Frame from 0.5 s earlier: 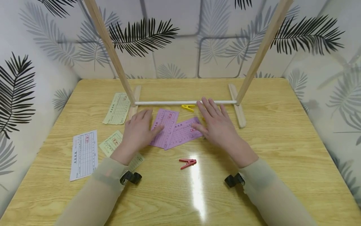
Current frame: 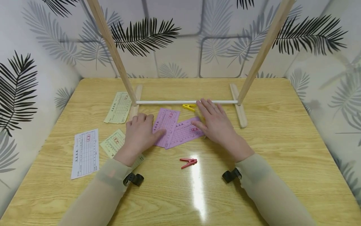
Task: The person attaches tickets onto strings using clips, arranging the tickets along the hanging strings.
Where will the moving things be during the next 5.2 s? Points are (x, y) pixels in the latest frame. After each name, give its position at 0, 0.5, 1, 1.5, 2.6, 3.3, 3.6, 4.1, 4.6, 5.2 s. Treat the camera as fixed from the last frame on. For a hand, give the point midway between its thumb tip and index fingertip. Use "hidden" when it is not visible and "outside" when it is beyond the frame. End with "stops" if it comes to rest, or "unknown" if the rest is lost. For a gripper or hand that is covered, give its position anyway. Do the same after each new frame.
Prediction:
purple paper ticket: (165, 127) (166, 128) (165, 129) (164, 129) (162, 127) (158, 122) (157, 120) (156, 118) stops
left hand: (161, 123) (163, 126) (160, 130) (161, 130) (160, 126) (160, 121) (156, 118) stops

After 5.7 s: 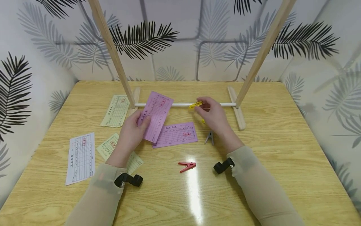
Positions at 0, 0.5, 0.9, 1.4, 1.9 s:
purple paper ticket: (155, 117) (155, 108) (156, 95) (153, 76) (148, 65)
yellow clothespin: (196, 105) (200, 89) (207, 68) (205, 19) outside
left hand: (154, 117) (154, 109) (154, 99) (153, 81) (149, 71)
right hand: (196, 104) (201, 90) (206, 67) (206, 20) outside

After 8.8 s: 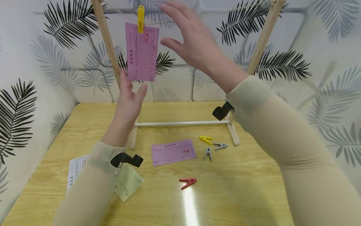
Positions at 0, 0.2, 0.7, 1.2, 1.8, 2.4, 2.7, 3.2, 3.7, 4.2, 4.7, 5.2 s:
left hand: (138, 78) (139, 82) (145, 93) (152, 105) (159, 111) (164, 116) (165, 118) (169, 123) (172, 127) (175, 134) (174, 139) (173, 142)
right hand: (164, 31) (171, 37) (184, 63) (192, 86) (198, 102) (202, 113) (203, 117) (204, 121) (205, 122) (205, 123) (206, 125) (206, 127)

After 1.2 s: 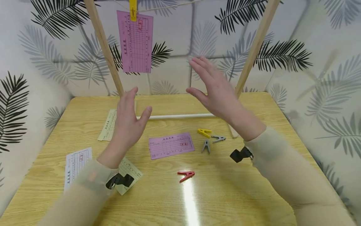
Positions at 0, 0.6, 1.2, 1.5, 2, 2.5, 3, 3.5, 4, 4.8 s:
left hand: (148, 98) (155, 105) (161, 110) (162, 112) (166, 117) (170, 121) (173, 128) (171, 133) (171, 136) (170, 138)
right hand: (189, 79) (196, 95) (200, 106) (201, 110) (201, 115) (203, 115) (203, 116) (204, 118) (204, 121) (204, 123)

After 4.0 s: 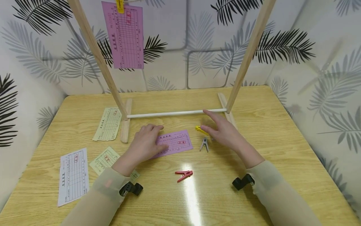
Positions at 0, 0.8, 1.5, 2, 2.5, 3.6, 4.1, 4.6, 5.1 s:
yellow clothespin: (202, 130) (202, 130) (202, 130) (202, 130) (202, 130) (202, 130) (202, 126) (205, 123) (207, 123)
right hand: (201, 118) (202, 120) (203, 124) (203, 126) (204, 128) unknown

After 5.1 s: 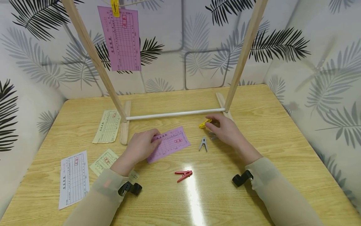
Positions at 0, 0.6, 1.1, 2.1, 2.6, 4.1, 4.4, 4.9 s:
purple paper ticket: (168, 144) (167, 143) (167, 141) (163, 125) (162, 116) (168, 94) (168, 88) (169, 76)
yellow clothespin: (205, 124) (204, 124) (204, 126) (204, 125) (204, 125) (209, 118) (208, 110) (213, 87)
left hand: (164, 138) (163, 137) (163, 135) (158, 123) (156, 116) (162, 98) (161, 93) (162, 83)
right hand: (205, 120) (204, 122) (204, 123) (204, 123) (204, 124) (207, 116) (207, 109) (212, 84)

